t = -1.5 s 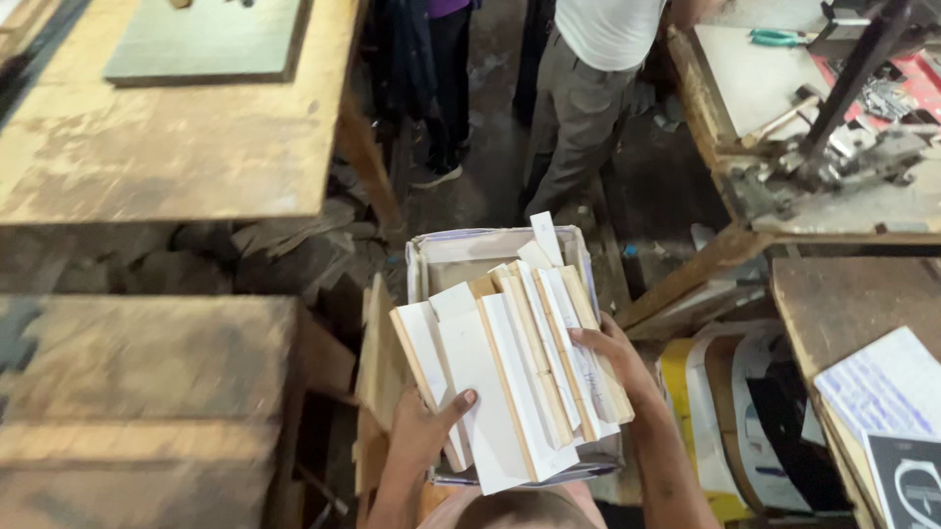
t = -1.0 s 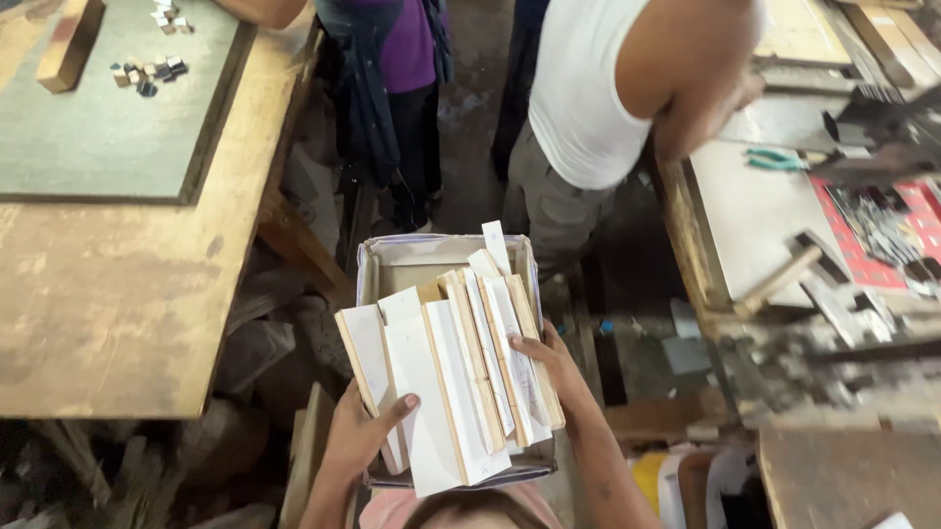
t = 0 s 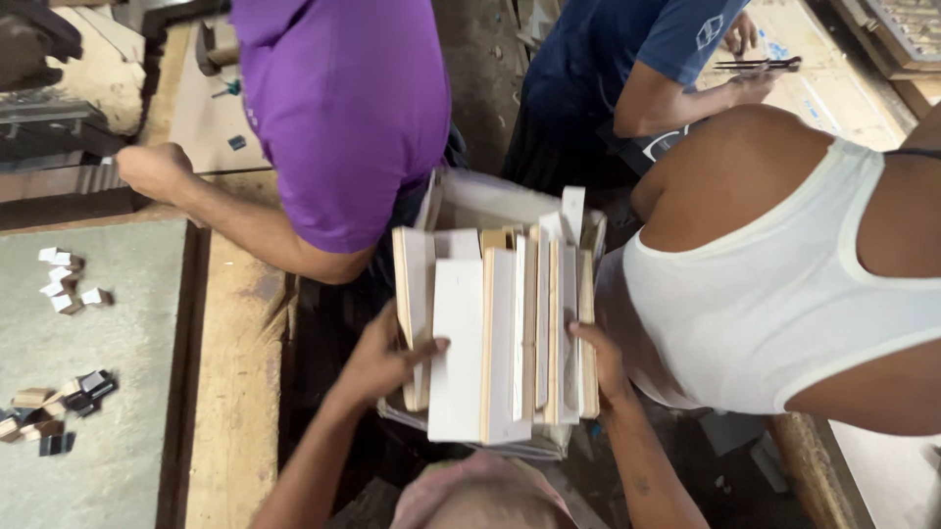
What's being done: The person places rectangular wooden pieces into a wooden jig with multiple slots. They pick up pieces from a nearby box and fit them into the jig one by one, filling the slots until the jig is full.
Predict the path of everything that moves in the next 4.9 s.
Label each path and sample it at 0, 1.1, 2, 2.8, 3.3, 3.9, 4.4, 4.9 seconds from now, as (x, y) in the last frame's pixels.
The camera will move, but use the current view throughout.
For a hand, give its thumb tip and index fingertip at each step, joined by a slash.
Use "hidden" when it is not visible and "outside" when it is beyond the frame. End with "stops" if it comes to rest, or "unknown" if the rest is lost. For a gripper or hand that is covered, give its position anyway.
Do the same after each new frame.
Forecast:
cardboard box of wooden pieces: (493, 316) (619, 46) outside outside outside outside outside outside
narrow notched wooden strip: (529, 331) hidden hidden hidden hidden outside outside outside
left hand: (444, 343)/(422, 297) (564, 23)/(529, 2) outside outside outside outside outside outside
right hand: (575, 325)/(544, 320) outside outside outside outside outside outside outside

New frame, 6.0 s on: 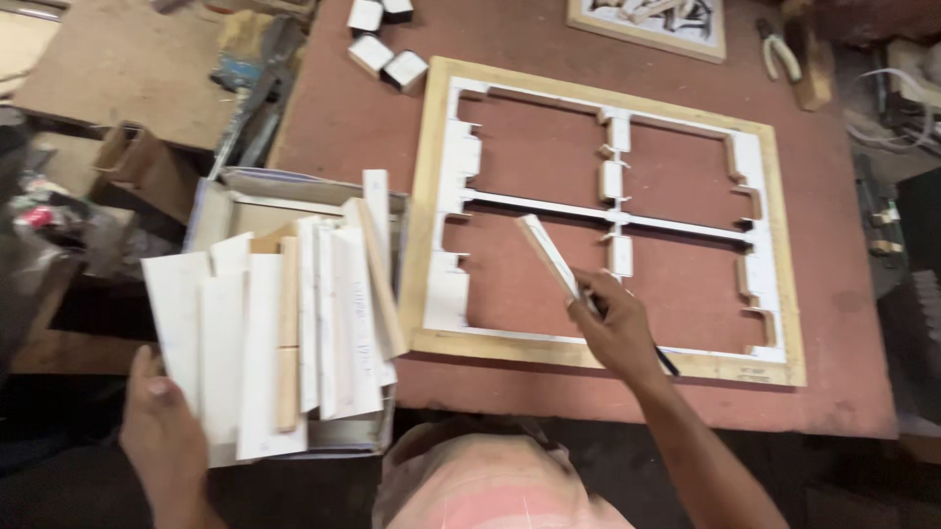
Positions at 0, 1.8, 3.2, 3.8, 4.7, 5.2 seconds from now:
cardboard box of wooden pieces: (287, 316) (274, 301) (280, 301) (272, 303) (275, 304) (280, 299)
narrow white-faced wooden strip: (556, 264) (678, 192) (595, 258) (529, 323) (627, 183) (695, 137)
left hand: (169, 374)/(148, 354) (228, 363)/(152, 348) (232, 363)/(150, 352) (193, 385)/(169, 396) (218, 353)/(179, 345) unknown
right hand: (570, 302)/(568, 274) (676, 237)/(674, 215) (606, 278)/(606, 253) (534, 327)/(524, 314) (631, 199)/(620, 189) (714, 147)/(710, 131)

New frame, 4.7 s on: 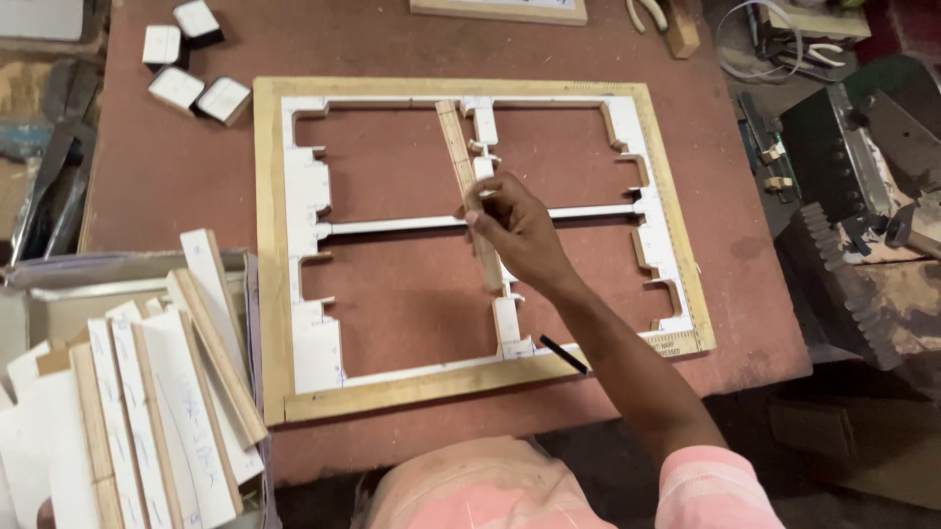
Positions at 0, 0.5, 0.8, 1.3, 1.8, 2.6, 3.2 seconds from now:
cardboard box of wooden pieces: (132, 397) (137, 390) (139, 385) (151, 404) (133, 422) (122, 403) (117, 403)
narrow white-faced wooden strip: (469, 194) (564, 112) (546, 103) stops
narrow white-faced wooden strip: (143, 423) (143, 423) (143, 423) (143, 423) (155, 412) (439, 284) (464, 323)
right hand: (484, 206)/(472, 198) (587, 120)/(580, 104) (560, 111)/(556, 107) (390, 206)/(370, 186) (153, 365)/(64, 330) (452, 252)/(455, 201) (526, 294)/(527, 302)

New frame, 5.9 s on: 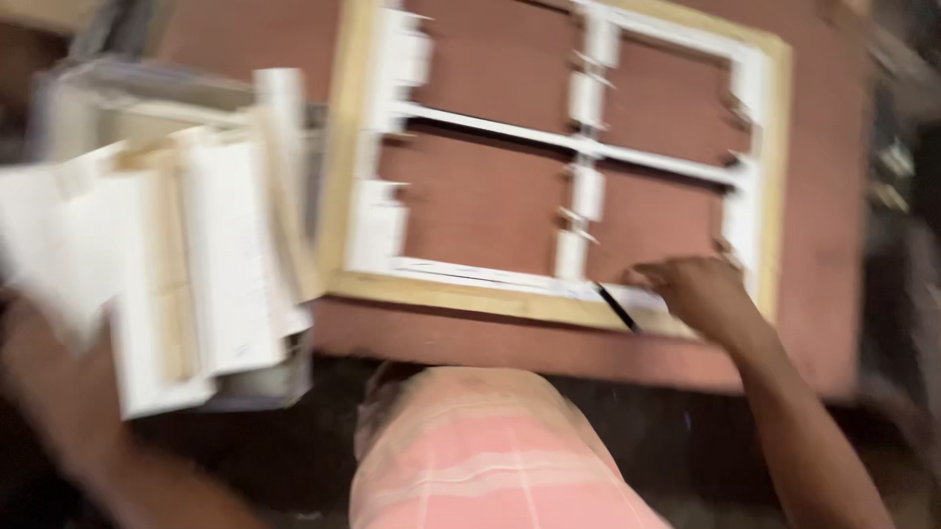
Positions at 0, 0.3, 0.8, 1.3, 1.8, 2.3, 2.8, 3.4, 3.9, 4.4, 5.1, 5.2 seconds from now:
cardboard box of wooden pieces: (174, 238) (223, 232) (229, 238) (205, 256) (214, 272) (222, 247) stops
narrow notched wooden strip: (172, 264) (172, 264) (340, 148) (590, 20) outside outside stops
wide white board with handwriting: (238, 257) (238, 257) (238, 257) (238, 257) (238, 257) (238, 257) (238, 257) (306, 256) (463, 291) (551, 267) (679, 217) (672, 223)
left hand: (122, 313)/(20, 294) (129, 304)/(11, 293) (132, 304)/(10, 289) (73, 294)/(4, 290) (53, 294)/(55, 276) (31, 251)/(35, 233) (222, 305)/(147, 253) (341, 350)/(249, 274) (496, 376)/(442, 264) (555, 327)/(527, 248) (596, 243)/(584, 209) (600, 235)/(588, 191)
right hand: (648, 287)/(634, 268) (333, 281)/(279, 274) (371, 173)/(340, 103) (584, 40)/outside (518, 2)/outside (517, 101)/(519, 83) (386, 286)/(378, 260) (356, 339)/(354, 277) (487, 331)/(467, 296) (564, 338)/(590, 286) (723, 248)/(721, 196) (720, 247)/(709, 196)

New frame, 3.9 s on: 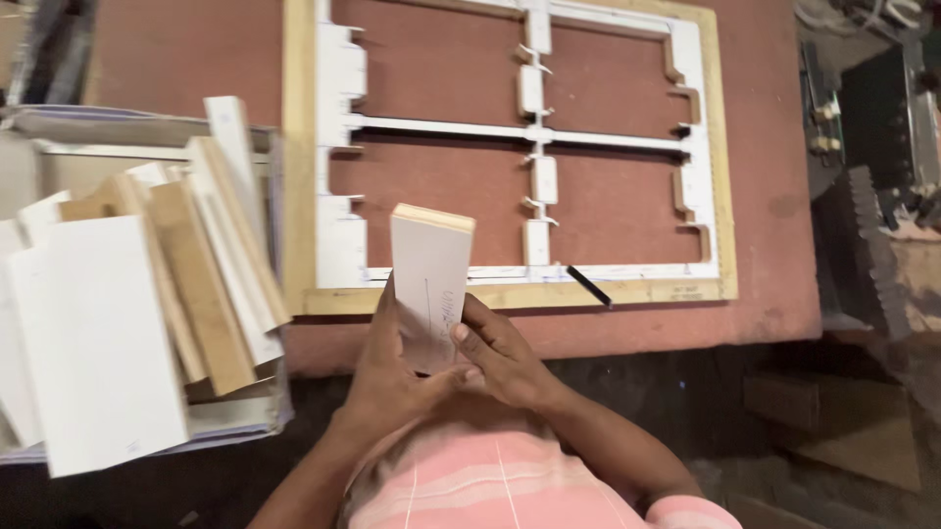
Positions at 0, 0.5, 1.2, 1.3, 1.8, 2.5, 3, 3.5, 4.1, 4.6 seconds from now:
wide white board with handwriting: (431, 291) (514, 255) (633, 191) (629, 197) (620, 182) stops
wide plain white board: (125, 338) (125, 338) (125, 338) (125, 338) (125, 338) (125, 338) (125, 338) (125, 338) (120, 340) (319, 230)
left hand: (474, 370)/(405, 268) (526, 313)/(487, 240) (557, 226)/(541, 195) (560, 218)/(542, 177) (572, 208)/(558, 169) (569, 207)/(565, 156) (565, 210)/(564, 154) (476, 218)/(455, 170) (193, 393)/(44, 367) (367, 259)/(369, 237)
right hand: (459, 327)/(437, 296) (537, 323)/(554, 269) (678, 215)/(669, 165) (676, 214)/(659, 167) (667, 210)/(656, 160) (685, 210)/(687, 165) (679, 209)/(679, 165) (685, 197)/(684, 159) (675, 185)/(678, 165) (515, 322)/(499, 243)

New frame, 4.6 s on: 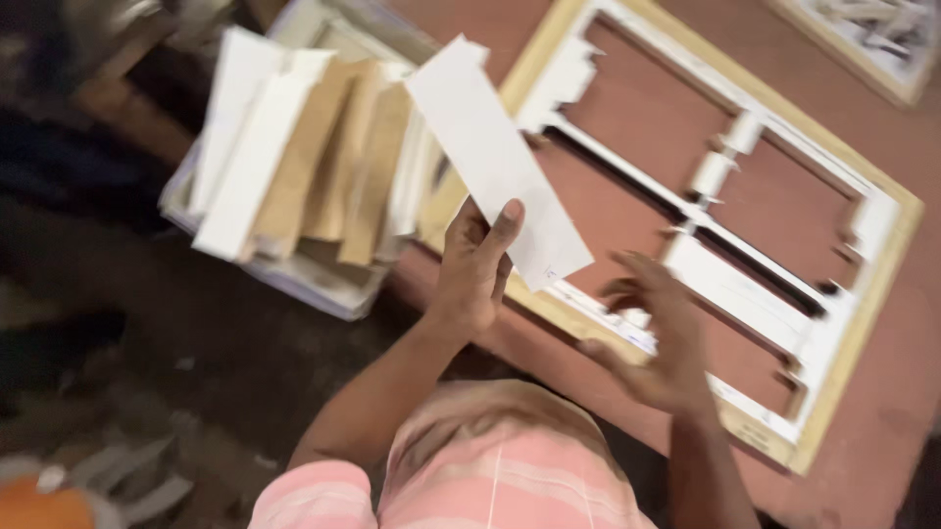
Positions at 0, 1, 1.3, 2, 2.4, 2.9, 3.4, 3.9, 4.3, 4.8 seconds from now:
wide plain white board: (497, 165) (608, 325) (644, 301) (586, 247) (615, 259) (734, 350) (710, 348) (704, 348) (710, 359) (719, 352)
left hand: (517, 209)/(521, 197) (606, 353)/(654, 339) (635, 341)/(687, 312) (589, 274)/(629, 256) (621, 296)/(657, 269) (741, 376)/(784, 362) (729, 388)/(752, 366) (725, 380)/(744, 362) (728, 388)/(761, 360) (387, 207)/(363, 168)
right hand: (596, 341)/(625, 264) (637, 399)/(668, 343) (676, 388)/(734, 353) (861, 443)/(871, 445) (845, 422)/(861, 423) (926, 490)/(940, 493) (816, 419)/(829, 409) (764, 395)/(771, 389) (768, 403)/(773, 398) (649, 386)/(667, 363)

